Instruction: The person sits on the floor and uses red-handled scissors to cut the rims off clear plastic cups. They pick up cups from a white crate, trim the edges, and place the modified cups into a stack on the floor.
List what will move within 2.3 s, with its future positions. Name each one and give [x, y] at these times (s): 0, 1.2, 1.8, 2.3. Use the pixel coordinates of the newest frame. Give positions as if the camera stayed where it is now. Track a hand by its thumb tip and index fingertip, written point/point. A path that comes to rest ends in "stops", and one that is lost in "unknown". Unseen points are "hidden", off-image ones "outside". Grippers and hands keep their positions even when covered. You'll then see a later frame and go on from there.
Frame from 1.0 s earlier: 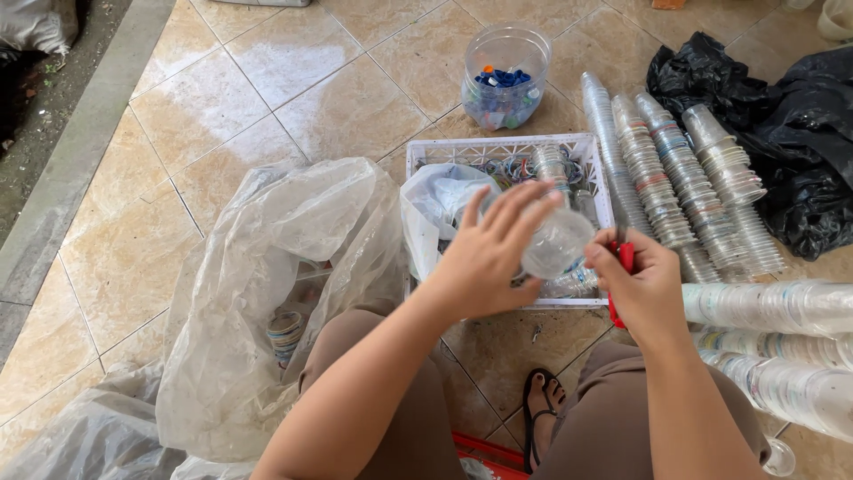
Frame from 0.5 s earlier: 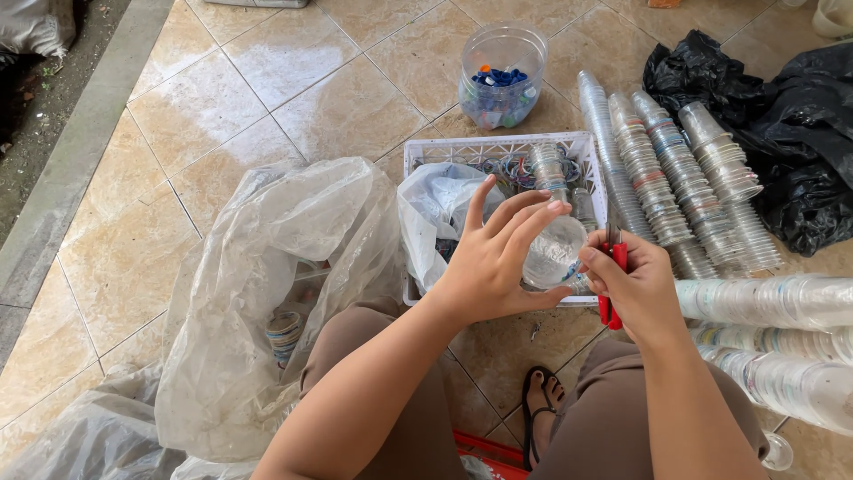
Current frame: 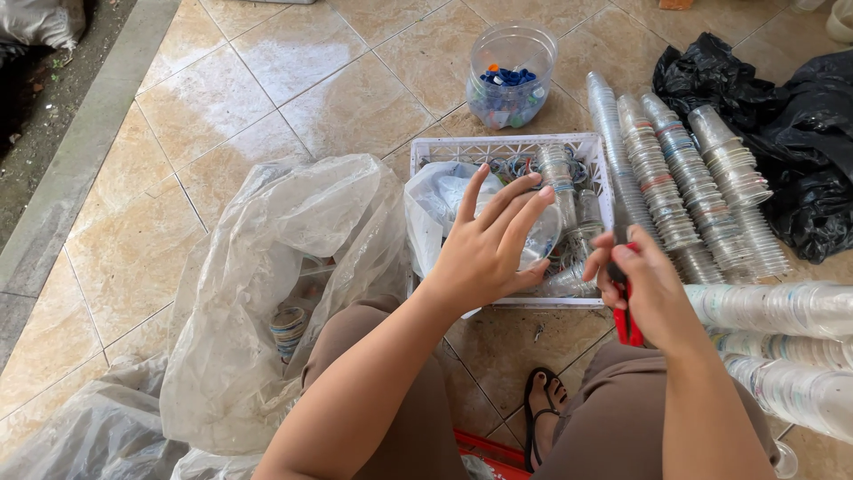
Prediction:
clear plastic cup: [537, 237] [542, 272] stops
red-handled scissors: [625, 296] [587, 271] [578, 269] [574, 267]
left hand: [547, 247]/[550, 185] [524, 287]/[573, 228] [520, 277]/[563, 211] [521, 270]/[565, 213]
right hand: [617, 245]/[599, 246] [566, 267]/[575, 281] [561, 261]/[565, 288] [554, 262]/[562, 297]

